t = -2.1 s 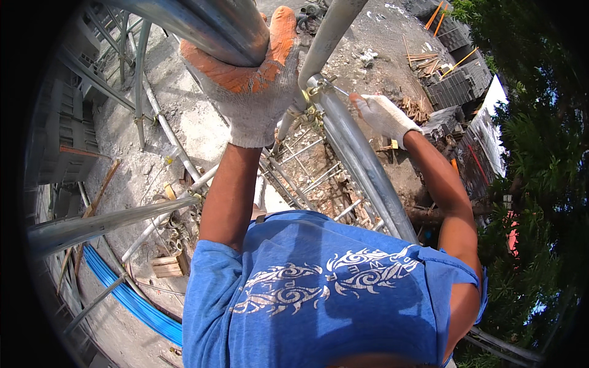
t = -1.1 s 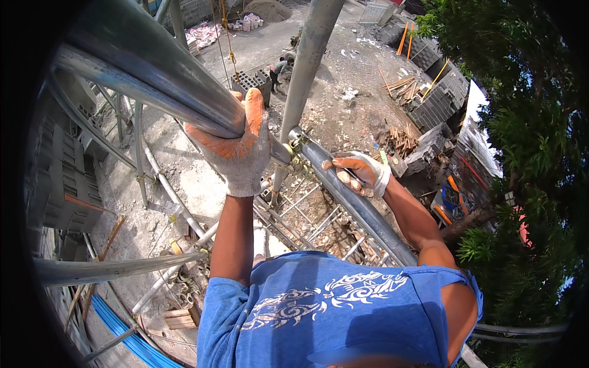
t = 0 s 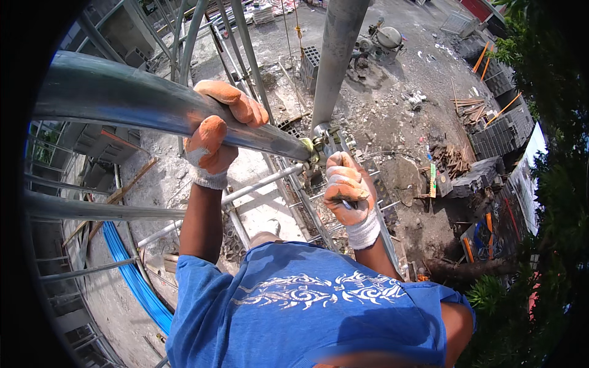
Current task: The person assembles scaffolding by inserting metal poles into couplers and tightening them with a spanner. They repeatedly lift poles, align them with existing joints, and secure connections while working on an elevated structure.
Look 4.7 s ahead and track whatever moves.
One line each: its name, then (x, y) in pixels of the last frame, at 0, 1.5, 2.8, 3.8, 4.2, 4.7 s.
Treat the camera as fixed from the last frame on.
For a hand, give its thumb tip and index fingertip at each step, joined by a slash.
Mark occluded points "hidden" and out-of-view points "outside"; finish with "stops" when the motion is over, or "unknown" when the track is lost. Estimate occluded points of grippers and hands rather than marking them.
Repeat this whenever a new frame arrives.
metal socket spanner: (339, 179) hidden hidden (355, 132) (360, 153) (354, 150)
left hand: (201, 127)/(230, 91) (332, 141)/(234, 111) unknown
right hand: (344, 150)/(344, 155) (331, 135)/(333, 135) (273, 48)/(277, 51) (422, 116)/(402, 119) (394, 159)/(385, 157) (365, 176)/(367, 172)

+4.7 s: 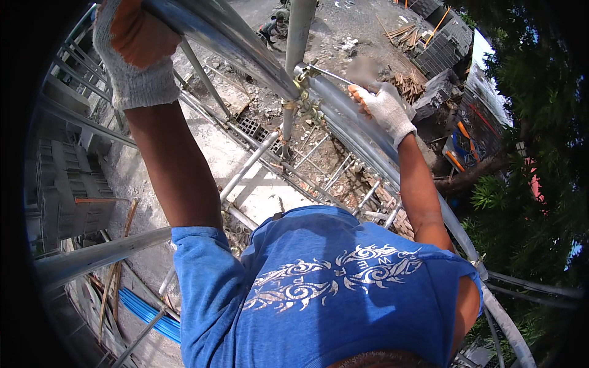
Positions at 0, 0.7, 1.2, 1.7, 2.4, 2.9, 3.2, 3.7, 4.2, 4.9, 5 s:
metal socket spanner: (335, 76) (336, 73) (342, 81) (326, 75) (329, 80) (334, 84) (328, 92) (294, 70) (297, 70) (305, 74) (304, 73)
right hand: (354, 92)/(352, 91) (354, 84)/(360, 85) (351, 91)/(359, 90) (348, 87)/(347, 83) (339, 88)/(351, 95) (348, 86)/(352, 98) (350, 82)/(347, 84) (278, 35)/(278, 43) (289, 40)/(285, 45) (290, 55)/(292, 57) (291, 53)/(293, 55)

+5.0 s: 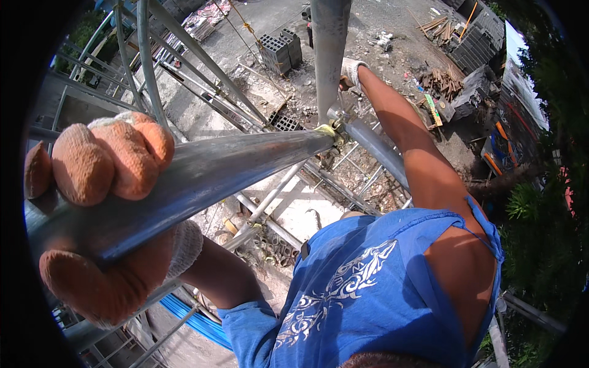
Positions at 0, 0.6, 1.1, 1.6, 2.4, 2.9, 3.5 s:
metal socket spanner: (340, 98) (335, 97) (341, 97) (384, 109) (375, 115) (365, 120) (355, 125)
right hand: (323, 75)/(325, 77) (316, 75)/(318, 78) (332, 72)/(336, 78) (401, 99)/(392, 106) (392, 138)/(391, 129) (391, 137)/(390, 129) (381, 150)/(378, 142)

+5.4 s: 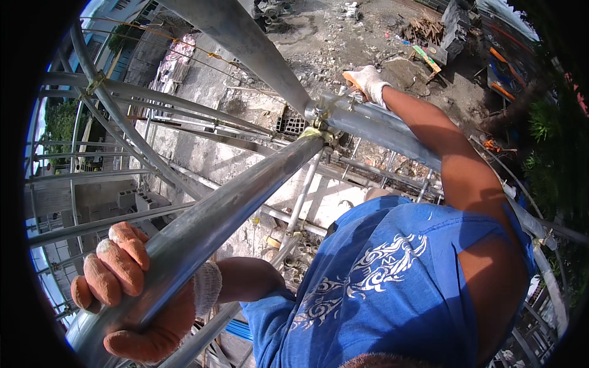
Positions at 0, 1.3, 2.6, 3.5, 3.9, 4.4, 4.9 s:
metal socket spanner: (342, 96) (323, 86) (359, 99) (352, 108) (352, 106) (355, 104) (344, 91)
left hand: (118, 353)/(90, 303) (118, 347)/(79, 284) (117, 299)/(70, 232) (131, 226)/(88, 178) (126, 245)/(78, 196) (113, 290)/(72, 239) (126, 346)/(83, 283)
right hand: (342, 76)/(350, 84) (313, 57)/(315, 59) (390, 111)/(379, 97) (382, 126)/(376, 111) (384, 119)/(375, 108) (385, 115)/(379, 106) (336, 72)/(342, 81)

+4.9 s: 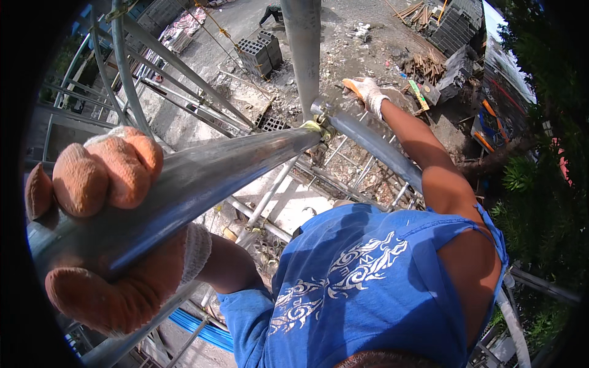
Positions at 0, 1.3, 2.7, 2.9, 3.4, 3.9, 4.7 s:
metal socket spanner: (344, 99) (346, 79) (360, 101) (365, 93) (341, 95) (333, 94) (340, 96)
right hand: (342, 81)/(346, 90) (343, 45)/(344, 51) (375, 117)/(383, 120) (383, 109)/(388, 105) (368, 92)/(366, 87) (358, 92)/(360, 86) (368, 90)/(363, 86)

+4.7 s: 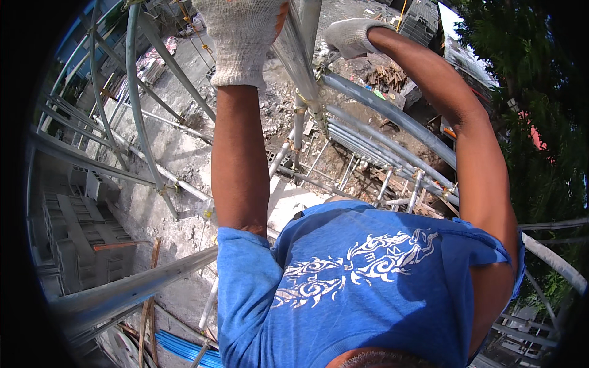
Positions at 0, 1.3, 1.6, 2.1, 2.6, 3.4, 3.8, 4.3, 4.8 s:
metal socket spanner: (331, 58) (325, 68) (339, 75) (313, 75) (309, 63) (345, 62) (346, 65) (333, 65) (348, 76)
right hand: (352, 50)/(347, 50) (343, 75)/(341, 72) (352, 80)/(354, 85) (309, 70)/(308, 68) (298, 46)/(289, 37) (352, 72)/(356, 75) (359, 74)/(367, 77) (356, 64)/(358, 66) (360, 84)/(359, 83)

